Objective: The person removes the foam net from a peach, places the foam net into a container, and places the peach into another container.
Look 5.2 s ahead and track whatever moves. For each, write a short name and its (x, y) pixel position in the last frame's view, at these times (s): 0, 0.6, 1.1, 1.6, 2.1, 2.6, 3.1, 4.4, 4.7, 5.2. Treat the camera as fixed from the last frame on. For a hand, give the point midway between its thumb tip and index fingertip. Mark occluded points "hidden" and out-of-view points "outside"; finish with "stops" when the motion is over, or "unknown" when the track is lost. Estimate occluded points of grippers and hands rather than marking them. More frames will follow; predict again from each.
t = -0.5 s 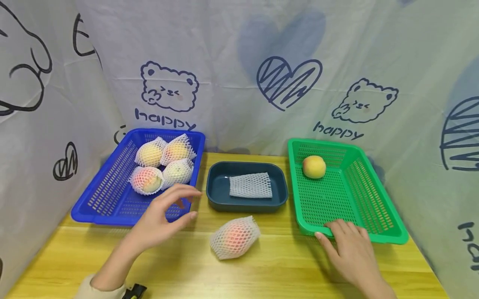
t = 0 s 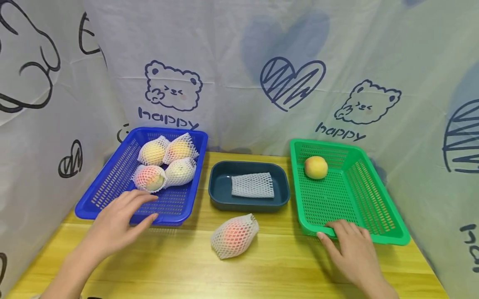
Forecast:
red peach: (236, 235) (236, 235) (236, 235) (234, 235) (233, 237) (233, 236) (234, 231) (257, 189) (259, 189) (248, 186)
white foam net: (235, 236) (235, 236) (235, 236) (230, 238) (229, 239) (228, 238) (228, 235) (251, 188) (255, 190) (249, 186)
left hand: (161, 205) (149, 216) (150, 217) (149, 217) (150, 217) (150, 216) (150, 216) (248, 189) (255, 192) (248, 186)
right hand: (315, 226) (298, 220) (256, 214) (227, 223) (225, 230) (225, 229) (226, 224) (254, 178) (256, 175) (259, 170)

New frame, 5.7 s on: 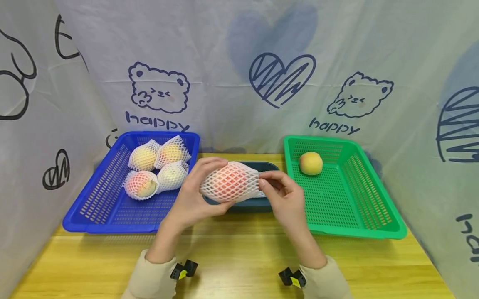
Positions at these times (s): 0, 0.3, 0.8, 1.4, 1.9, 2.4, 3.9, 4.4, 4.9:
red peach: (231, 182) (234, 184) (246, 192) (252, 188) (264, 183) (307, 177) (303, 180) stops
white foam net: (231, 182) (234, 184) (244, 192) (243, 189) (236, 183) (242, 187) (245, 193) stops
left hand: (229, 183) (232, 185) (242, 192) (236, 189) (222, 180) (231, 177) (234, 185) stops
right hand: (259, 178) (254, 181) (247, 187) (251, 184) (258, 178) (300, 170) (297, 174) (296, 177) (303, 168)

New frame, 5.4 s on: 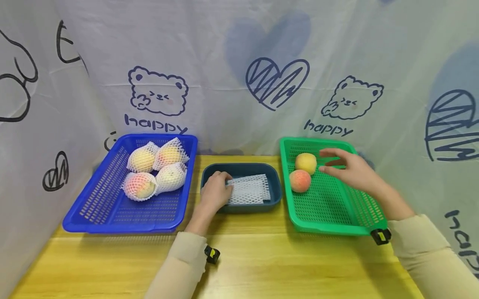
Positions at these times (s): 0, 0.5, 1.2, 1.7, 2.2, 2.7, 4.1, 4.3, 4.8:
pale yellow-pink peach: (171, 177) (171, 177) (171, 177) (171, 177) (171, 177) (171, 177) (173, 179) (172, 178) (167, 165)
white foam net: (170, 178) (170, 178) (170, 178) (170, 178) (170, 178) (170, 178) (172, 181) (171, 180) (166, 167)
left hand: (231, 181) (227, 174) (187, 167) (166, 157) (177, 160) (182, 169) (178, 177) (177, 176) (170, 165)
right hand: (313, 160) (318, 186) (312, 219) (310, 221) stops

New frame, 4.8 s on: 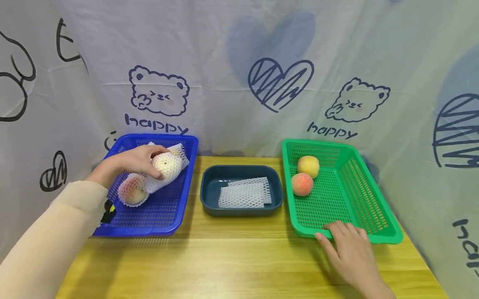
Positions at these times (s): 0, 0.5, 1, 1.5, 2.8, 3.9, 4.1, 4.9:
pale yellow-pink peach: (167, 166) (166, 160) (175, 171) (195, 192) (232, 248) (233, 250) (233, 255) (233, 255)
white foam net: (165, 169) (165, 163) (174, 174) (194, 194) (230, 250) (231, 251) (228, 257) (228, 257)
left hand: (170, 166) (170, 158) (180, 168) (200, 191) (233, 244) (233, 239) (228, 230) (158, 210)
right hand: (313, 228) (312, 228) (312, 228) (313, 228) (313, 227) (312, 227) (310, 224) (265, 218)

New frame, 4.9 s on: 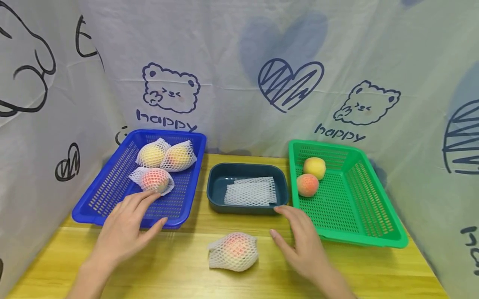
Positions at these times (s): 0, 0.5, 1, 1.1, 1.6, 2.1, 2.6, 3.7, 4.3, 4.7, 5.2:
pale yellow-pink peach: (239, 251) (239, 251) (234, 252) (234, 253) (235, 254) (235, 252) (246, 224) (260, 191) (258, 199) (254, 192) (237, 178)
white foam net: (235, 252) (235, 252) (227, 253) (227, 254) (227, 255) (228, 253) (237, 223) (253, 187) (254, 197) (250, 191) (233, 177)
left hand: (167, 204) (156, 218) (157, 220) (156, 220) (156, 221) (157, 220) (161, 208) (247, 184) (257, 199) (251, 192) (234, 179)
right hand: (270, 216) (233, 232) (221, 242) (221, 244) (221, 250) (223, 247) (233, 219) (255, 172) (258, 173) (267, 167) (263, 180)

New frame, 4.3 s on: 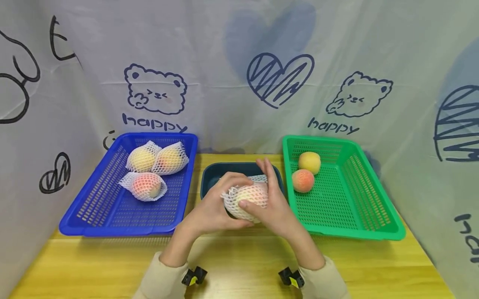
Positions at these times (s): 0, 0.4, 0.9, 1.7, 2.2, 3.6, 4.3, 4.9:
pale yellow-pink peach: (251, 202) (246, 196) (228, 182) (241, 190) (246, 188) (326, 189) (328, 202) (316, 200)
white foam net: (246, 201) (242, 196) (223, 183) (238, 190) (240, 188) (234, 177) (235, 183) (238, 182)
left hand: (250, 201) (243, 195) (226, 183) (238, 192) (237, 189) (224, 173) (221, 174) (230, 180)
right hand: (251, 175) (259, 169) (256, 182) (248, 186) (253, 185) (320, 180) (318, 193) (307, 190)

